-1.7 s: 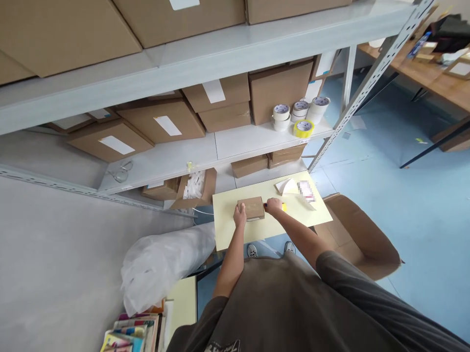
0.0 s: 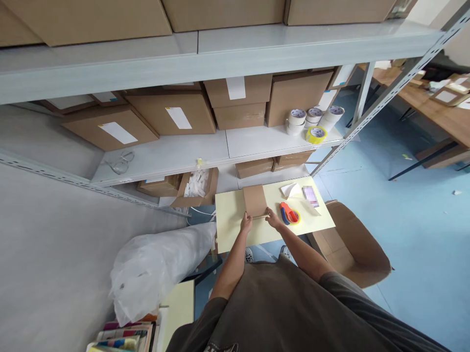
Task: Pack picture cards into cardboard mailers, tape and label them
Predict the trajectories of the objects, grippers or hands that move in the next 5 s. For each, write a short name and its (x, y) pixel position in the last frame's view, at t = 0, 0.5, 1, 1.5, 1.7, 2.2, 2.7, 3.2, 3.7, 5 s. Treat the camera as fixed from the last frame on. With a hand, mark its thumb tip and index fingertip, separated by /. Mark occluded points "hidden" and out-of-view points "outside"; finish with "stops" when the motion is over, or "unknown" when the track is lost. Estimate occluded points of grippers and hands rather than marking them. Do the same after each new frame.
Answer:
white adhesive label: hidden hidden hidden hidden hidden hidden hidden hidden (302, 185) (264, 187)
left hand: (252, 215)/(249, 212) (263, 204)/(262, 197) (290, 201)/(291, 196) (293, 189)/(291, 187) (287, 186)/(285, 185) (288, 179)/(286, 184) (297, 184)/(294, 182) (298, 185)/(293, 187) (300, 183)/(296, 185) (269, 191)/(264, 193)
right hand: (267, 219)/(265, 208) (293, 207)/(296, 199) (310, 207)/(308, 208) unknown

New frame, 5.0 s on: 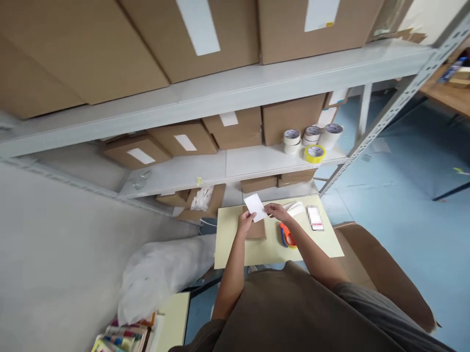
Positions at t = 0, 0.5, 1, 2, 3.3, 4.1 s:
white adhesive label: (256, 207) (234, 206) (240, 207) (273, 209) (166, 231) (241, 214)
left hand: (259, 213)/(257, 213) (235, 214)/(237, 212) (242, 213)/(239, 210) (273, 214)/(273, 218) (165, 238)/(169, 237) (239, 221)/(238, 219)
right hand: (264, 211)/(265, 210) (249, 217)/(249, 218) (250, 216)/(252, 219) (274, 212)/(275, 216) (194, 206)/(201, 204) (243, 219)/(247, 222)

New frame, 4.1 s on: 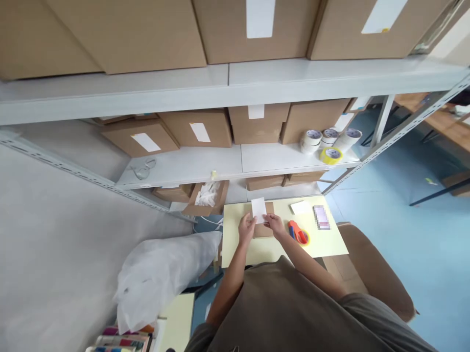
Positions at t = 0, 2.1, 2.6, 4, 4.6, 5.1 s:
small brown cardboard mailer: (264, 223) (275, 207) (393, 235) hidden hidden hidden
right hand: (263, 215)/(264, 219) (280, 225)/(282, 217) (381, 252)/(384, 246) (329, 217)/(329, 210) (302, 220)/(302, 211) (292, 236)/(294, 234)

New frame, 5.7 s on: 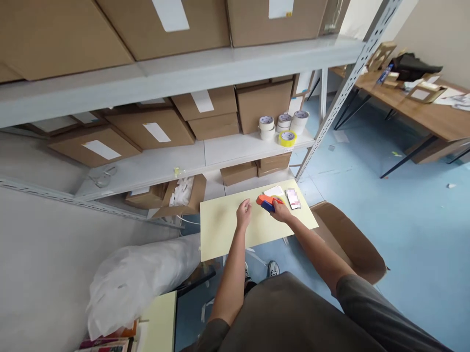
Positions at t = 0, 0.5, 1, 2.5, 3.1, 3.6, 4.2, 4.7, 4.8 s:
orange and blue tape dispenser: (269, 203) (249, 197) (239, 197) (259, 169) (248, 150) (246, 148) (251, 148) stops
left hand: (251, 204)/(251, 199) (234, 197)/(239, 195) (223, 197)/(228, 198) (235, 183)/(216, 163) (222, 188)/(210, 174) (224, 192)/(217, 179) (229, 214)/(226, 204) (163, 295)/(152, 286) (144, 322)/(131, 315)
right hand: (269, 212)/(271, 204) (250, 207)/(253, 200) (238, 204)/(240, 196) (257, 175)/(259, 168) (248, 152)/(246, 146) (245, 156)/(243, 148) (242, 204)/(237, 193) (176, 260)/(165, 249) (156, 283)/(144, 272)

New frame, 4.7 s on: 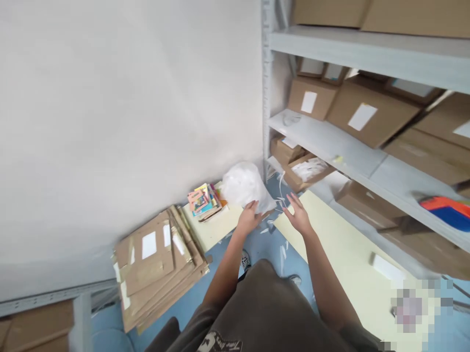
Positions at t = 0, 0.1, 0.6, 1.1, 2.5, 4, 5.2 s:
pink picture card pack: (198, 200) (198, 200) (198, 200) (194, 206) (296, 207) (381, 222) (333, 234)
left hand: (261, 213)/(261, 201) (243, 211)/(242, 200) (191, 212)/(189, 204) (193, 209)/(192, 210) (286, 214)/(286, 203) (365, 221)/(366, 211) (325, 234)/(322, 228)
right hand: (285, 208)/(286, 194) (266, 204)/(266, 191) (210, 201)/(207, 190) (205, 214)/(200, 208) (303, 218)/(304, 211) (377, 230)/(378, 223) (341, 246)/(342, 245)

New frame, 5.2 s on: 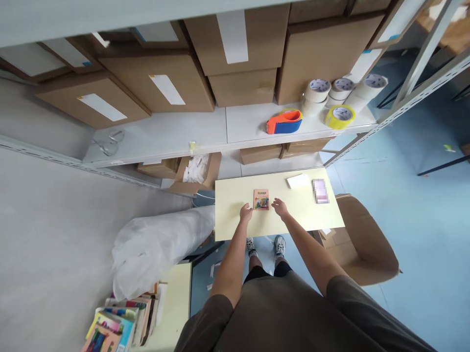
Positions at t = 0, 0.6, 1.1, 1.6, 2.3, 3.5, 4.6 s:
orange and blue tape dispenser: (285, 122) (285, 122) (285, 122) (285, 122) (282, 123) (309, 204) (318, 239)
pink picture card pack: (261, 199) (240, 199) (220, 195) stops
left hand: (256, 207)/(252, 202) (243, 209)/(242, 203) (217, 201)/(214, 195) (235, 188)/(234, 179) (256, 171)/(254, 158) (260, 200)/(261, 191) (195, 252)/(187, 244)
right hand: (270, 204)/(271, 200) (244, 203)/(244, 203) (229, 199)/(231, 193) (275, 184)/(276, 175) (286, 131)/(281, 119) (306, 210)/(304, 207) (234, 216)/(231, 202)

